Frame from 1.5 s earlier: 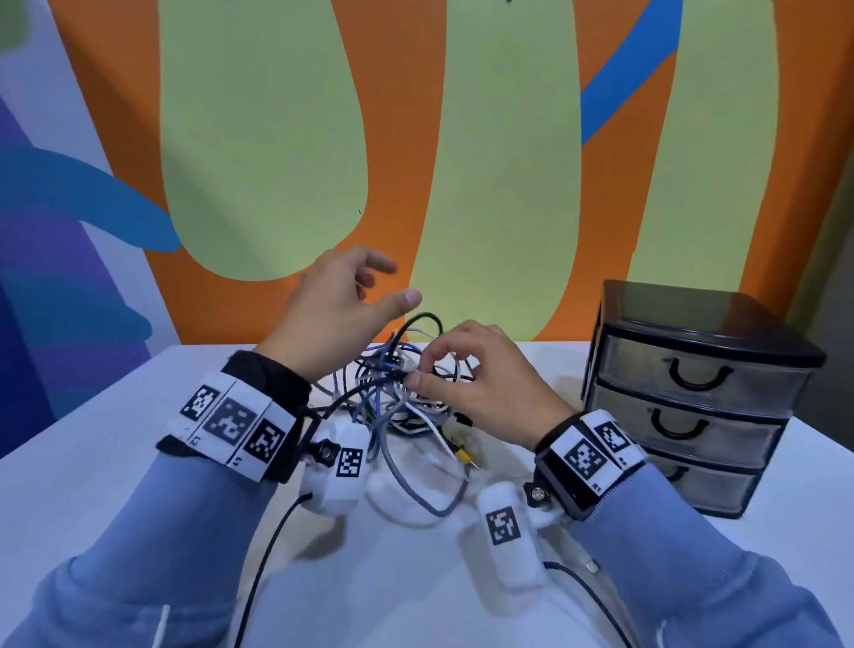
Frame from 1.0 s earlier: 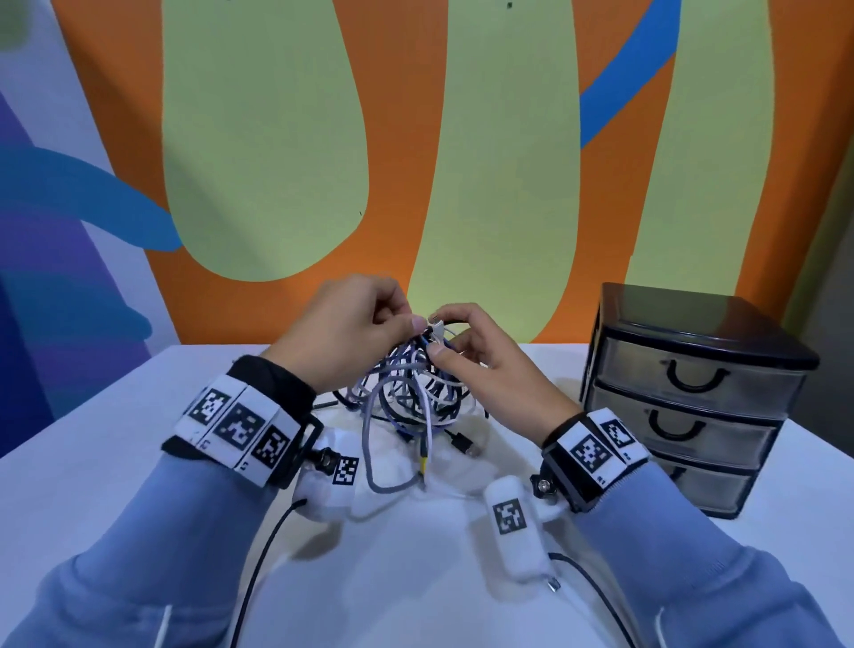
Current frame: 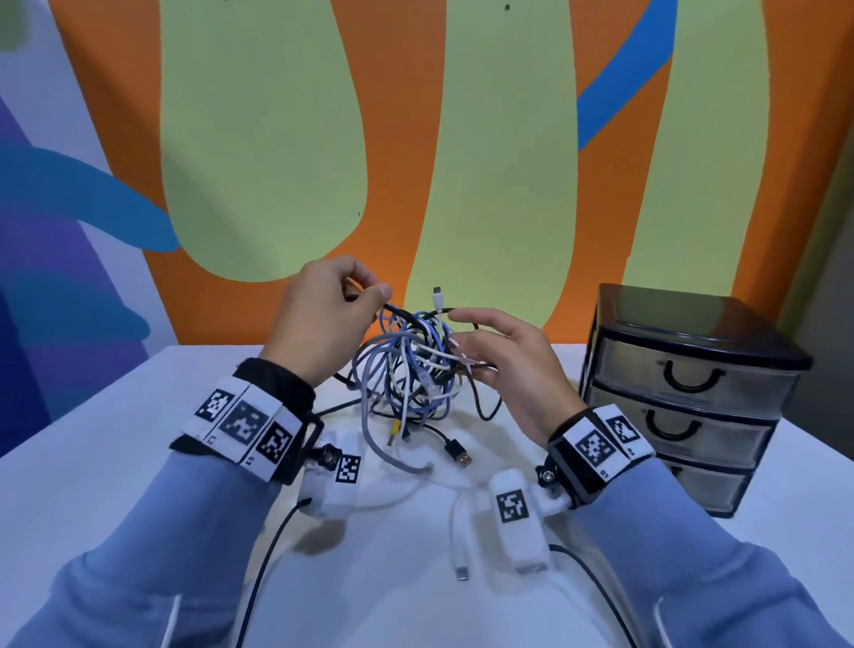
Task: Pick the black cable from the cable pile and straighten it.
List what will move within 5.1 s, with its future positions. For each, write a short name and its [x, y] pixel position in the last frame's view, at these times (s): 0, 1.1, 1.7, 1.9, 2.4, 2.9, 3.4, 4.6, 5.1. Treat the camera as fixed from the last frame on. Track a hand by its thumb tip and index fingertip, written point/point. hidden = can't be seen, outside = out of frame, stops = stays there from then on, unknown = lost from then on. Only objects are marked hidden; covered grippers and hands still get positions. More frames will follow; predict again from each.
tangled cable pile: [414, 367] [430, 361] [440, 362] [449, 355] [448, 353] [443, 366] [468, 354] [446, 367] [467, 366]
thick black cable: [394, 310] [396, 279] [445, 307] [446, 304] [432, 270] [456, 297] [425, 330] [451, 287] [370, 336]
left hand: [388, 284]/[379, 298] [403, 363]/[411, 350] [436, 305]/[430, 314] [437, 289]/[423, 312] [404, 268]/[419, 287] [425, 278]/[412, 320] [422, 311]/[415, 333] [460, 272]/[405, 287] [364, 320]/[366, 324]
right hand: [458, 344]/[450, 317] [463, 340]/[449, 332] [446, 365]/[459, 327] [460, 361]/[466, 329] [486, 360]/[485, 329] [437, 356]/[473, 335] [487, 349]/[500, 313] [454, 351]/[448, 346] [502, 335]/[473, 332]

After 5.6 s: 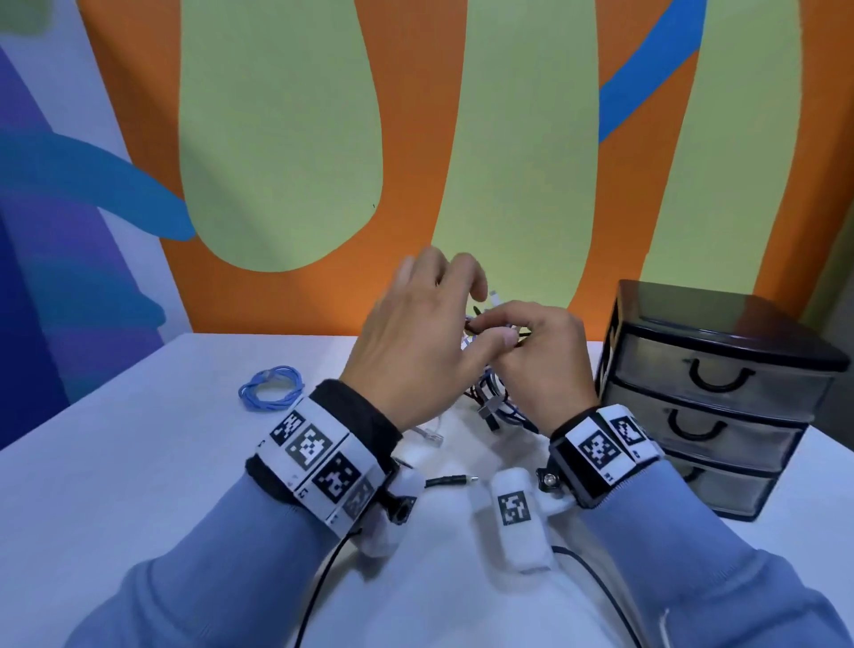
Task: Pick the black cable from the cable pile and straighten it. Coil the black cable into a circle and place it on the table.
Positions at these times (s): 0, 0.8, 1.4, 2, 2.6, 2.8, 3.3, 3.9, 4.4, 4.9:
tangled cable pile: [494, 391] [475, 386] [487, 391] [488, 388] [497, 405] stops
thick black cable: [447, 480] [338, 182] [415, 282] [453, 296] [456, 309] [462, 335] [451, 275] [533, 338] [484, 316] [452, 318]
left hand: [515, 333]/[479, 308] [285, 151]/[301, 194] [408, 222]/[416, 181] [448, 264]/[439, 304] [451, 282]/[446, 307] [479, 356]/[468, 320] [412, 275]/[410, 263] [480, 384]/[492, 380] [455, 292]/[442, 301] [414, 243]/[377, 271]
right hand: [497, 348]/[471, 330] [472, 323]/[467, 334] [483, 310]/[468, 316] [472, 347]/[464, 304] [505, 264]/[485, 292] [457, 283]/[439, 329] [496, 270]/[460, 320] [551, 251]/[521, 239] [489, 286]/[457, 276] [452, 323]/[431, 324]

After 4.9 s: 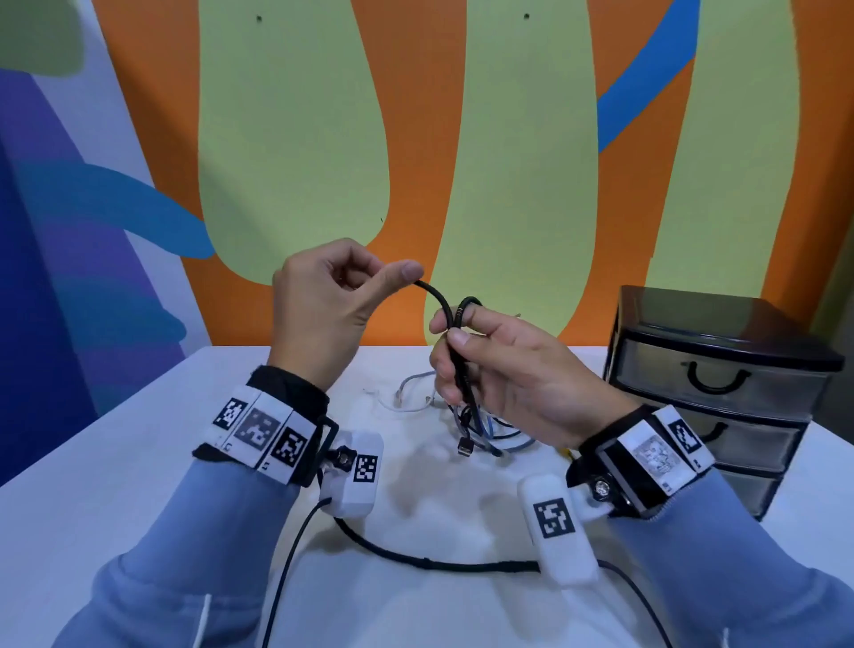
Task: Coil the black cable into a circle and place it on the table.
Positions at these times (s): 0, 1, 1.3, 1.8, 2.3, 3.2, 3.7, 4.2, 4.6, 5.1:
thick black cable: [455, 327] [483, 323] [487, 323] [513, 317] [476, 344] [477, 350] [480, 336] [508, 316] [483, 322] [476, 326]
left hand: [418, 258]/[384, 284] [469, 272]/[449, 326] [462, 288]/[459, 328] [491, 346]/[502, 342] [431, 292]/[430, 281] [463, 358]/[493, 311] [443, 275]/[436, 278] [431, 306]/[445, 287] [435, 306]/[459, 300] [479, 343]/[468, 295]
right hand: [455, 332]/[435, 334] [514, 274]/[532, 318] [519, 271]/[513, 299] [516, 281]/[492, 284] [495, 299]/[511, 334] [493, 298]/[491, 331] [508, 291]/[475, 301] [543, 278]/[518, 286] [520, 277]/[498, 311] [503, 283]/[502, 343]

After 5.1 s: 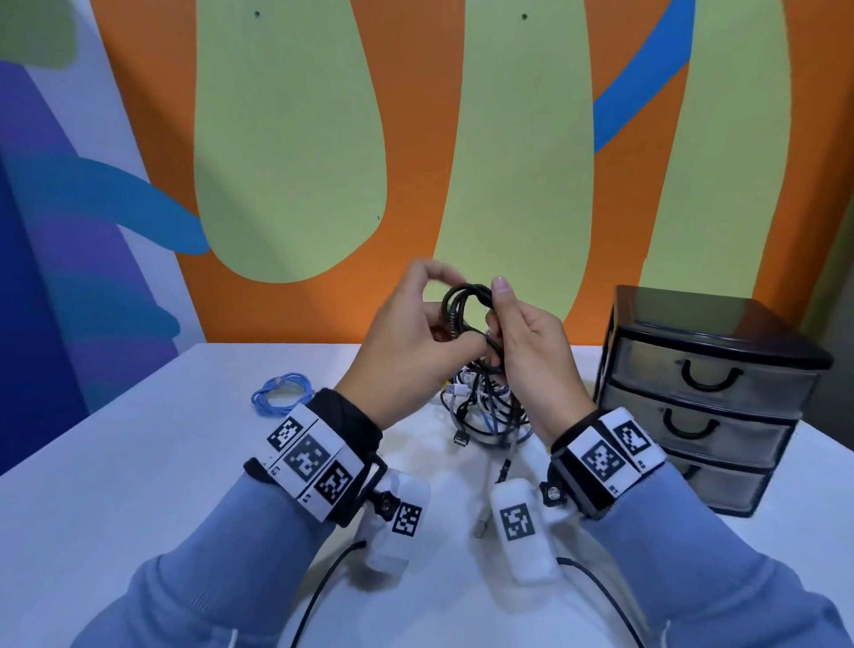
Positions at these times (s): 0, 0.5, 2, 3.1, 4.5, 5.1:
thick black cable: [472, 323] [480, 319] [474, 318] [435, 311] [455, 325] [466, 311]
left hand: [476, 340]/[465, 292] [482, 311]/[481, 306] [495, 351]/[474, 302] [413, 305]/[414, 302] [440, 317]/[425, 316] [410, 282]/[410, 278]
right hand: [500, 281]/[499, 341] [505, 283]/[492, 333] [487, 290]/[458, 289] [456, 305]/[446, 321] [476, 300]/[465, 320] [495, 291]/[488, 316]

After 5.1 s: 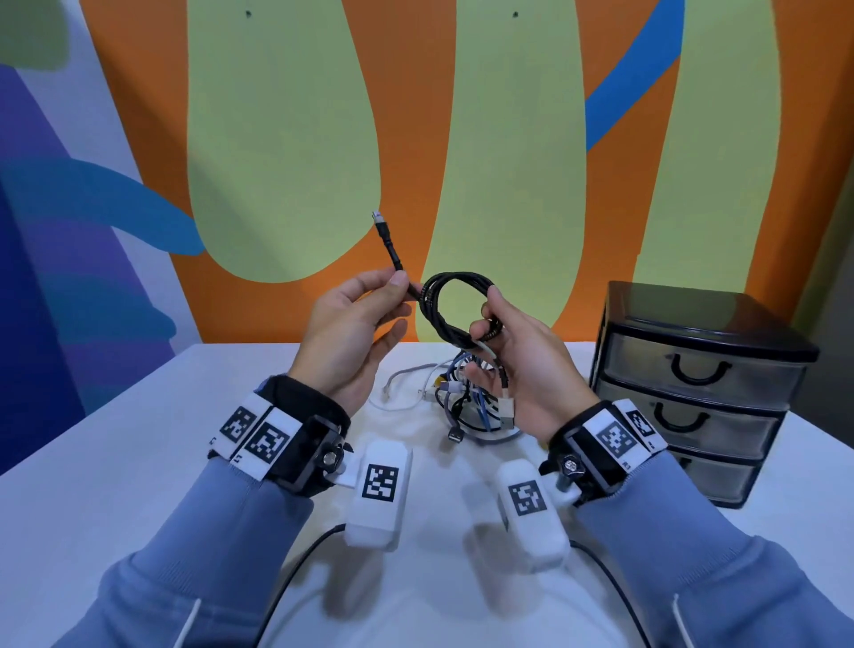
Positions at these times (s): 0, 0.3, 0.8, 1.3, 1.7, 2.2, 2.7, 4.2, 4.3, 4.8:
thick black cable: [459, 309] [469, 319] [453, 336] [437, 346] [438, 340] [427, 345] [416, 354] [385, 309] [377, 309] [427, 324]
left hand: [402, 280]/[403, 276] [431, 284]/[432, 286] [440, 335]/[430, 305] [415, 348]/[413, 335] [420, 319]/[410, 318] [408, 329]/[429, 311] [402, 315]/[411, 317] [363, 280]/[369, 275] [354, 280]/[361, 274] [408, 294]/[416, 286]
right hand: [487, 288]/[480, 313] [486, 292]/[482, 318] [470, 309]/[458, 320] [461, 322]/[456, 344] [457, 321]/[445, 335] [454, 319]/[429, 327] [441, 330]/[438, 364] [443, 334]/[440, 332] [450, 338]/[449, 337] [480, 316]/[492, 303]

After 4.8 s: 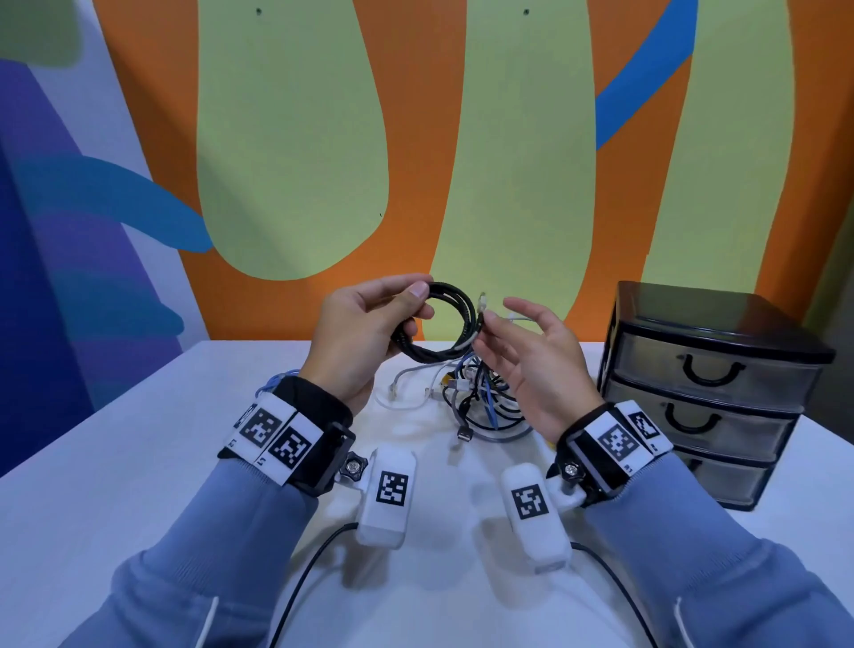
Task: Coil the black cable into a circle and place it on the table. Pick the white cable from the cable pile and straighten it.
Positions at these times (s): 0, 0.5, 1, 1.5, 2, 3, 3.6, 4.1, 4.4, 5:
tangled cable pile: [484, 397] [484, 397] [484, 397] [484, 397] [484, 397] [484, 397] [480, 382] [468, 381] [476, 382] [475, 375]
thick black cable: [436, 322] [427, 326] [432, 334] [431, 339] [472, 343] [445, 358] [289, 317] [242, 376] stops
left hand: [418, 293]/[425, 284] [412, 286]/[423, 283] [428, 292]/[437, 287] [412, 295]/[428, 301] [450, 308]/[446, 307] [452, 334]/[436, 320] [285, 307]/[267, 300] [244, 362]/[219, 362] [404, 335]/[391, 337] [435, 329]/[437, 343]
right hand: [490, 315]/[501, 302] [472, 321]/[453, 324] [445, 347]/[446, 332] [452, 345]/[455, 306] [472, 318]/[469, 302] [461, 331]/[446, 309] [461, 363]/[465, 354] [465, 353]/[459, 346] [486, 345]/[476, 330] [545, 299]/[533, 295]

